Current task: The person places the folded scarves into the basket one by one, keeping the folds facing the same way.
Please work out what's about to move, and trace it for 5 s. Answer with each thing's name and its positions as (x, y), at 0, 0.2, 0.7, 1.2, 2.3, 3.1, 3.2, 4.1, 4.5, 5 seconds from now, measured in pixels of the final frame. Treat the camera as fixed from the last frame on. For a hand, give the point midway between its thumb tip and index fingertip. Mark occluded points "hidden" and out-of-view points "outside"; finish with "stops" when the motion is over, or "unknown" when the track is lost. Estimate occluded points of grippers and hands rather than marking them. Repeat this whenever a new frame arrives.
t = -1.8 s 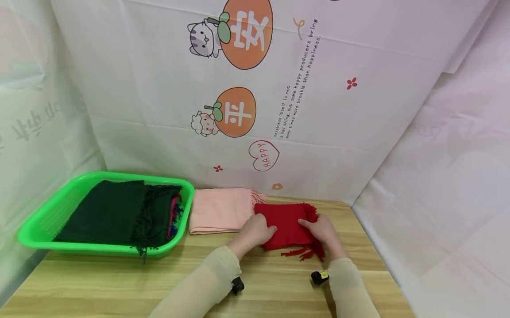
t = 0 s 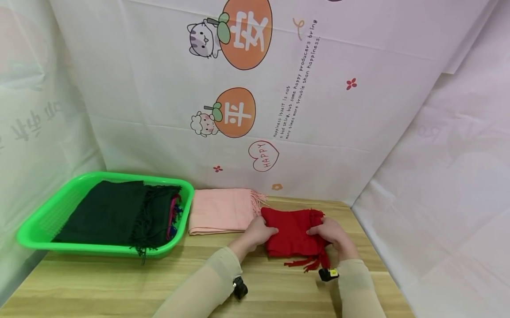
red fringed scarf: (293, 233) (293, 233) (294, 233) (293, 232) (276, 223) (261, 221) (259, 220) (243, 222) (237, 221) (222, 218)
left hand: (278, 227) (277, 227) (278, 228) (276, 224) (259, 216) (244, 214) (242, 213) (224, 213) (219, 212) (201, 209)
right hand: (316, 227) (315, 228) (315, 226) (314, 221) (300, 216) (289, 215) (287, 215) (273, 216) (268, 215) (255, 212)

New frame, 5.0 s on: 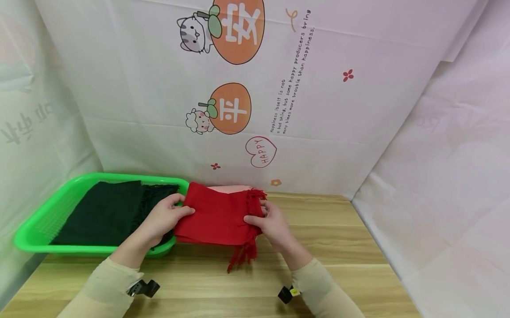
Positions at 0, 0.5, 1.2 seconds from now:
red fringed scarf: (219, 216) (201, 214) (181, 209)
left hand: (197, 207) (180, 205) (158, 200)
right hand: (253, 209) (238, 207) (218, 200)

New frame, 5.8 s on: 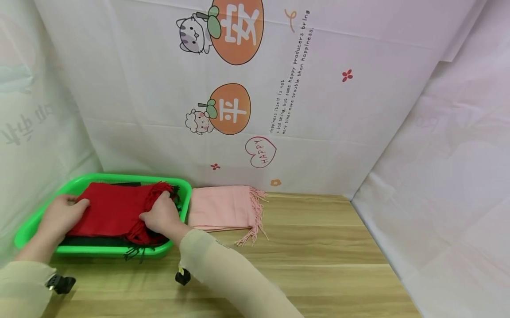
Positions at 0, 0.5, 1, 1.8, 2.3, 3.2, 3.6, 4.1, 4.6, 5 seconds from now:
left hand: (83, 198) (89, 196) (92, 195) (102, 192) (133, 191) (168, 195) (175, 196) (189, 198) (205, 201) (215, 204)
right hand: (158, 202) (158, 205) (164, 201) (184, 200) (199, 201) (221, 201) (231, 202) (240, 202) (247, 201) (251, 200)

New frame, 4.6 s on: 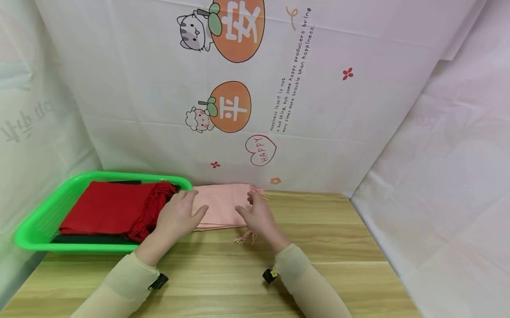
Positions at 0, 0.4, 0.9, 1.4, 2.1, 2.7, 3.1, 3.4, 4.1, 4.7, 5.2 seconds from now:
pink fringed scarf: (224, 206) (224, 206) (224, 206) (224, 206) (226, 205) (225, 206) (226, 206) (227, 207) (231, 212) (233, 213) (236, 215)
left hand: (206, 200) (215, 202) (220, 206) (225, 209) (214, 205) (211, 204) (209, 204) (206, 206) (214, 217) (218, 217) (221, 216)
right hand: (247, 199) (251, 198) (255, 196) (257, 198) (255, 204) (249, 206) (249, 207) (251, 204) (255, 206) (259, 213) (260, 210)

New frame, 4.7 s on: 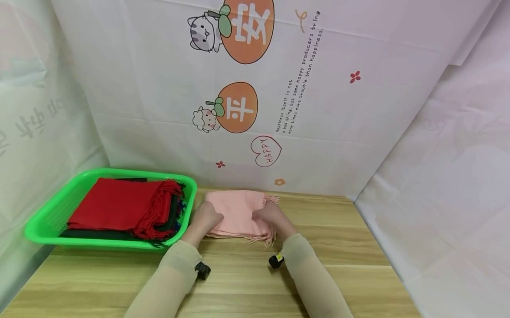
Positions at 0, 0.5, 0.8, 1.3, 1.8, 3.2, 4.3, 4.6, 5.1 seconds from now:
pink fringed scarf: (237, 213) (240, 215) (240, 215) (241, 215) (242, 214) (245, 210) (234, 207) (227, 207) (216, 208)
left hand: (222, 216) (225, 216) (226, 214) (225, 209) (223, 206) (228, 203) (214, 197) (207, 200) (195, 201)
right hand: (263, 214) (264, 211) (264, 210) (266, 209) (267, 207) (267, 206) (260, 203) (254, 204) (245, 205)

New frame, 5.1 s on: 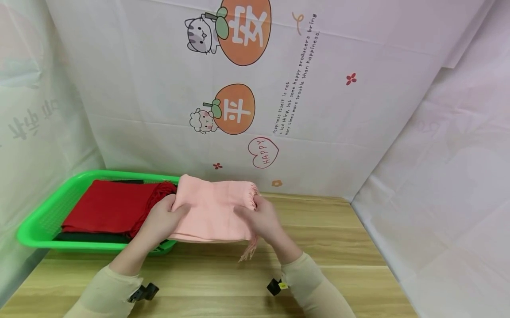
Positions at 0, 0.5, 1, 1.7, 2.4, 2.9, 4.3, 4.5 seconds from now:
pink fringed scarf: (214, 209) (205, 209) (193, 207) (178, 206) (160, 206) (148, 204) (124, 201) (122, 200)
left hand: (193, 203) (183, 201) (172, 200) (154, 200) (135, 199) (125, 198) (100, 190) (98, 191)
right hand: (243, 206) (236, 207) (225, 205) (209, 204) (193, 206) (183, 204) (162, 193) (160, 193)

